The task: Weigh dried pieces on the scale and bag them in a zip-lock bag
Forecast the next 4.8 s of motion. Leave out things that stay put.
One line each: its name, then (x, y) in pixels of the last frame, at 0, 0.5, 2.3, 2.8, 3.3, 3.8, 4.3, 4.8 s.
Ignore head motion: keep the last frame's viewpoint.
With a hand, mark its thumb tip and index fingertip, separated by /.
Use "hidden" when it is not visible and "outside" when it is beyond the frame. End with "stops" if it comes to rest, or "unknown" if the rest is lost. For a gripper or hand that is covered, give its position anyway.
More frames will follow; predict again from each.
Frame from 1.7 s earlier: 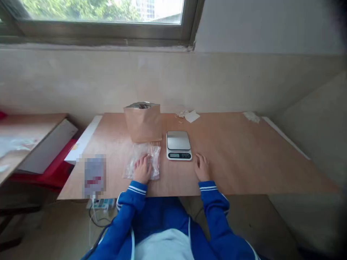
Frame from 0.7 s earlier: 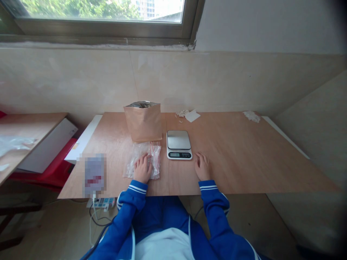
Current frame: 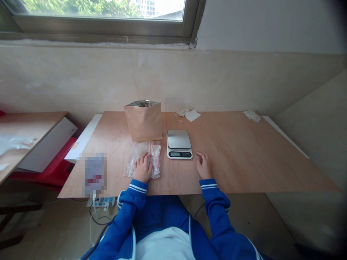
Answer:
dark brown dried piece: hidden hidden hidden (157, 103) (184, 118) (180, 128) (178, 134) (178, 133)
right hand: (198, 157)/(195, 152) (163, 97)/(157, 96) unknown

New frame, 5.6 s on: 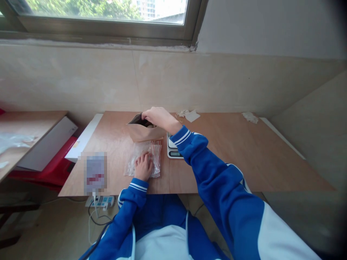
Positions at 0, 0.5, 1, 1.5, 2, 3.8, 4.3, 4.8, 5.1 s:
brown kraft paper pouch: (145, 129) (140, 132) (140, 131) (144, 122) (144, 122) (150, 124) (145, 132) stops
pale round dried piece: hidden hidden hidden (173, 110) (175, 139) stops
left hand: (150, 161)/(151, 156) (150, 161)/(151, 155) (150, 161)/(151, 156) (150, 162)/(151, 156) (150, 161)/(151, 156) (149, 113)/(149, 120) (154, 129)/(154, 133) (153, 130)/(151, 129) (151, 131)/(151, 131)
right hand: (146, 118)/(143, 121) (144, 131)/(143, 131) (145, 127)/(141, 128) (177, 110)/(173, 107) (179, 136)/(177, 135) (202, 154)/(198, 154) stops

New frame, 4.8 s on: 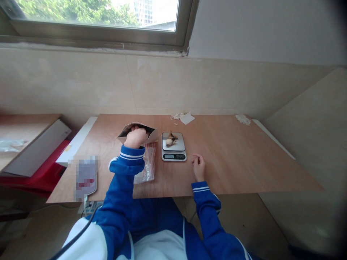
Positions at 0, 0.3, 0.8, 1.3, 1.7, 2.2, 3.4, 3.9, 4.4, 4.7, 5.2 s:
brown kraft paper pouch: (140, 134) (139, 134) (140, 134) (141, 133) (140, 124) stops
tan dried piece: hidden hidden hidden hidden (155, 112) (180, 151) (179, 143) stops
right hand: (195, 156)/(192, 156) (195, 157)/(192, 156) (195, 157)/(192, 156) (194, 157)/(191, 157) (195, 156)/(191, 156) (187, 150)/(176, 150) (183, 143)/(178, 140) (183, 147)/(178, 141) (191, 157)/(187, 154) stops

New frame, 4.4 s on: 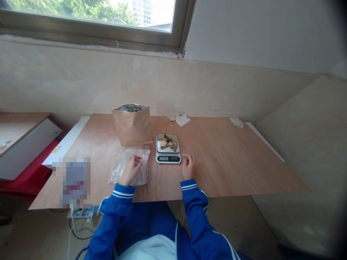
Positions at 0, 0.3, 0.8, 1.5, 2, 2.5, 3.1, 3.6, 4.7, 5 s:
pale round dried piece: (164, 144) (164, 144) (164, 144) (164, 144) (164, 144) (164, 144) (164, 144) (164, 144) (167, 142) (157, 148)
tan dried piece: (173, 146) (173, 146) (173, 146) (173, 146) (173, 146) (177, 144) (162, 152) hidden hidden hidden
clear zip-lock bag: (133, 167) (133, 167) (132, 165) (153, 165) (158, 166) (152, 160) (154, 163) (152, 165) (153, 169) (153, 170)
left hand: (141, 161)/(141, 160) (140, 161)/(136, 160) (139, 163)/(135, 162) (159, 160)/(157, 167) (149, 152)/(147, 160) (148, 147)/(147, 155) (151, 149)/(151, 156) (146, 148)/(147, 157) unknown
right hand: (186, 159)/(182, 156) (186, 159)/(182, 157) (185, 159)/(181, 157) (166, 158)/(163, 161) (173, 153)/(169, 156) (176, 145)/(177, 141) (161, 154)/(159, 150) (160, 149)/(157, 147) (167, 141)/(167, 141) (157, 151)/(157, 147)

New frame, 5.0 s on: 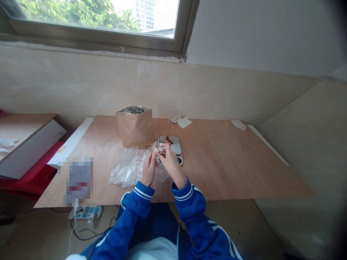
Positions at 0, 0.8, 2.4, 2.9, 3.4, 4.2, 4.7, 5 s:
pale round dried piece: (159, 149) hidden hidden hidden (159, 162) (159, 165) (164, 170) (164, 170)
clear zip-lock bag: (158, 167) (158, 166) (160, 165) (159, 161) (162, 163) (163, 164) (166, 166) (167, 166)
right hand: (159, 152)/(159, 149) (167, 144)/(165, 138) (160, 160)/(159, 162) (164, 162)/(167, 152) (176, 158)/(171, 157) (175, 158)/(174, 157) (181, 158)/(179, 160) (183, 159)/(179, 157)

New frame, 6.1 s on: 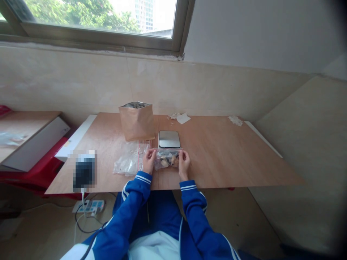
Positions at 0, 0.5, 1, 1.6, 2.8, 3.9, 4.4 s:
clear zip-lock bag: (168, 159) (167, 158) (168, 159) (164, 159) (161, 162) stops
right hand: (182, 151)/(179, 152) (179, 151)/(178, 152) (180, 152)/(179, 152) (163, 152)/(162, 153) (164, 153)/(162, 155) (166, 153)/(164, 158) (164, 154)/(164, 157)

